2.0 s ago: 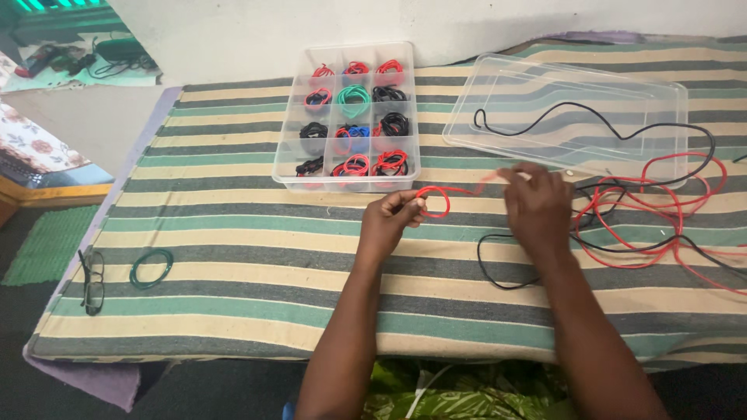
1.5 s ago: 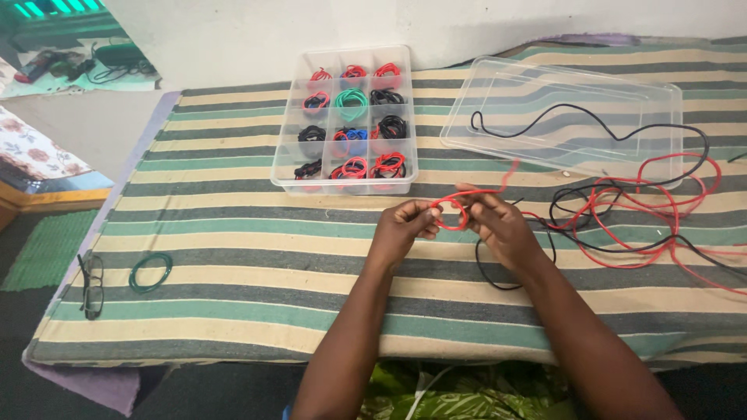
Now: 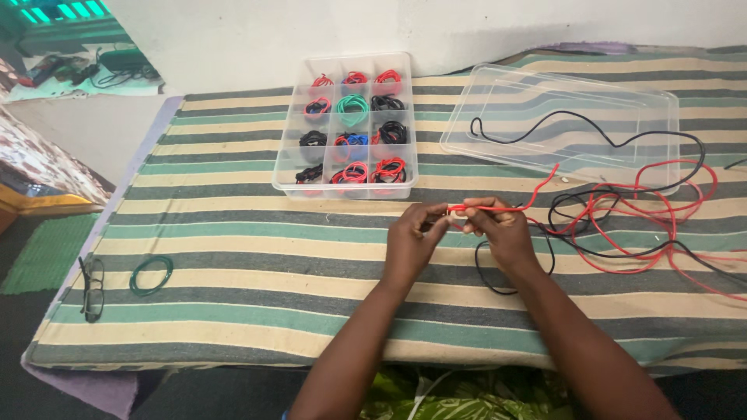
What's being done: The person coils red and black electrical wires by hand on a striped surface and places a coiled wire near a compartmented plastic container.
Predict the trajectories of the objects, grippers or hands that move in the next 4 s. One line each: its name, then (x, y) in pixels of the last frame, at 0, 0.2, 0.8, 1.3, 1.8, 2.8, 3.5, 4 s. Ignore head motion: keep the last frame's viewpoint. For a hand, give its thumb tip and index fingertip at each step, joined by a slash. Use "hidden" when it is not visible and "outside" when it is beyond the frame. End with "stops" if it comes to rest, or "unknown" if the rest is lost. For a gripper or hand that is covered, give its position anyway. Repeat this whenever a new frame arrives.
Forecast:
left hand: (449, 220)/(445, 207) (449, 223)/(437, 209) (446, 222)/(450, 215) (441, 215)/(455, 224) (447, 221)/(456, 213) (441, 214)/(445, 206) (447, 218)/(448, 210) (443, 218)/(448, 217)
right hand: (471, 212)/(467, 204) (459, 220)/(455, 214) (470, 214)/(462, 207) (476, 207)/(466, 201) (474, 208)/(463, 204) (481, 206)/(473, 187) (465, 214)/(471, 197) (461, 225)/(458, 202)

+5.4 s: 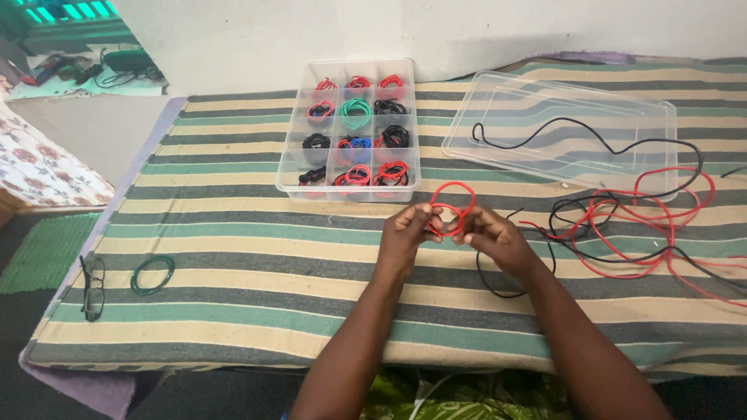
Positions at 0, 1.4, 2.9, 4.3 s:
short red wire: (451, 211) (423, 208) (431, 222) (460, 221)
left hand: (424, 207)/(439, 210) (397, 196)/(408, 201) (417, 203)/(424, 207) (443, 216)/(450, 215)
right hand: (465, 239)/(456, 221) (507, 213)/(505, 204) (439, 261)/(430, 252) (462, 230)/(466, 213)

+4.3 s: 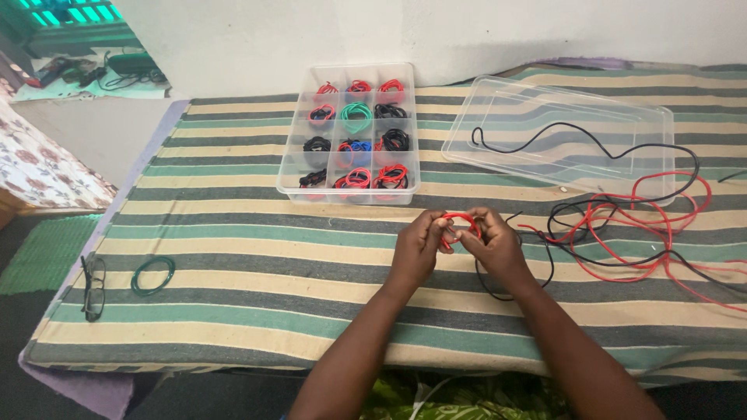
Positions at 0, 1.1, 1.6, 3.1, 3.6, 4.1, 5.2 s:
short red wire: (459, 224) (460, 230) (446, 240) (430, 236) (439, 234) (447, 232) (438, 234)
left hand: (442, 219)/(449, 218) (439, 216)/(446, 223) (443, 221)/(438, 227) (431, 210)/(423, 214) (439, 214)/(437, 212) (445, 222)/(438, 207) (436, 215)/(424, 194)
right hand: (461, 233)/(465, 216) (454, 246)/(455, 249) (459, 256)/(441, 238) (447, 266)/(440, 259) (449, 247)/(451, 239) (446, 245)/(448, 243) (457, 248)/(452, 227)

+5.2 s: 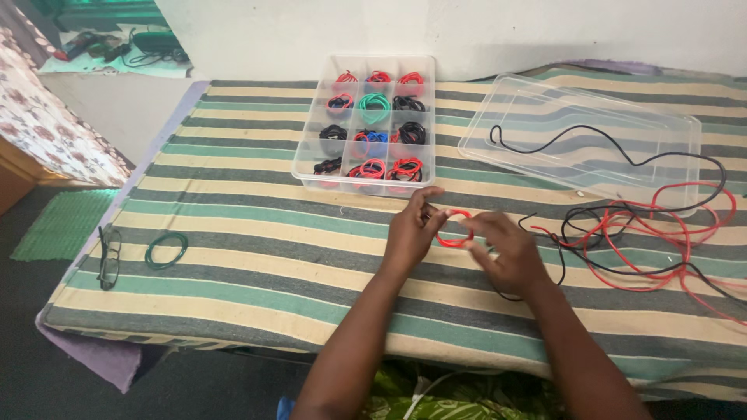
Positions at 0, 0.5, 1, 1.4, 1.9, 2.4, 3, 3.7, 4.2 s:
short red wire: (454, 229) (446, 226) (366, 150) (369, 161) (373, 173) stops
black wire: (560, 249) (560, 249) (560, 249) (571, 239) (584, 227) (494, 171) (309, 191) (544, 194) (550, 195)
left hand: (449, 212)/(439, 189) (440, 217)/(438, 208) (357, 142)/(355, 137) (392, 159)/(391, 159) (484, 297)/(489, 290) (339, 165)/(344, 167) (235, 195)/(243, 189) (472, 249)/(479, 231) (457, 229)/(462, 234)
right hand: (469, 246)/(466, 225) (498, 223)/(494, 216) (495, 224)/(493, 218) (522, 216)/(521, 210) (559, 203)/(556, 197) (510, 237)/(511, 218) (554, 217)/(553, 185) (537, 227)/(527, 231) (608, 193)/(618, 188)

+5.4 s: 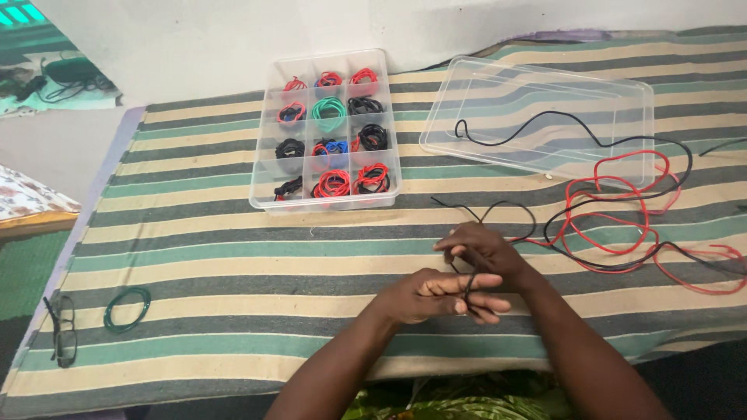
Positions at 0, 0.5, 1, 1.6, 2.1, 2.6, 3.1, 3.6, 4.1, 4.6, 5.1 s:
black wire: (481, 228) (478, 231) (466, 220) (425, 244) (449, 243) (463, 258) (381, 226) (423, 232) (459, 258) (405, 224) (379, 216)
left hand: (461, 305)/(495, 279) (440, 250)/(445, 231) (385, 226)/(396, 227) (398, 219)/(401, 214) (430, 247)/(439, 231) (450, 276)/(458, 286) (310, 207)/(318, 202) (417, 223)/(420, 218) (455, 274)/(459, 275) (368, 219)/(383, 219) (371, 201)/(381, 196)
right hand: (455, 253)/(441, 247) (489, 223)/(486, 216) (442, 247)/(444, 234) (436, 253)/(431, 244) (463, 246)/(462, 240) (471, 242)/(472, 229) (431, 268)/(421, 251) (456, 255)/(452, 246) (480, 237)/(485, 223) (429, 253)/(424, 244) (430, 302)/(423, 297)

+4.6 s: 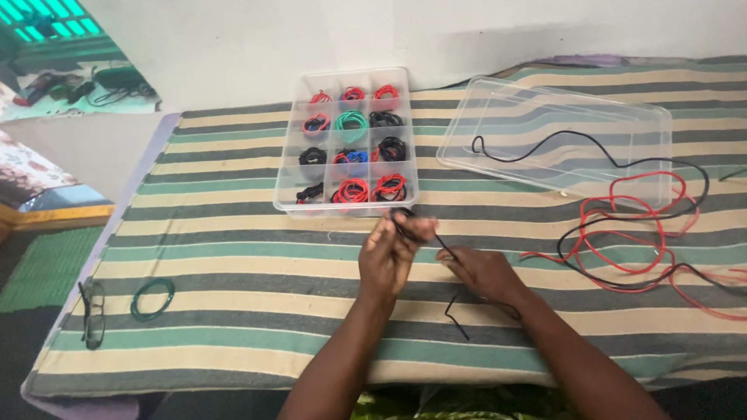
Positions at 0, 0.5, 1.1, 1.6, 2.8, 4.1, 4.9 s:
black wire: (423, 231) (398, 222) (475, 261) (474, 251) (470, 267) (390, 204) (470, 268)
left hand: (388, 223)/(402, 224) (392, 207)/(401, 203) (473, 286)/(475, 276) (465, 263)/(476, 273) (458, 278)/(467, 289) (389, 206)/(398, 200) (472, 292)/(477, 284)
right hand: (445, 260)/(440, 252) (444, 309)/(437, 304) (536, 259)/(512, 287) (556, 210)/(485, 207) (604, 207)/(573, 188) (496, 264)/(485, 263) (587, 234)/(562, 261)

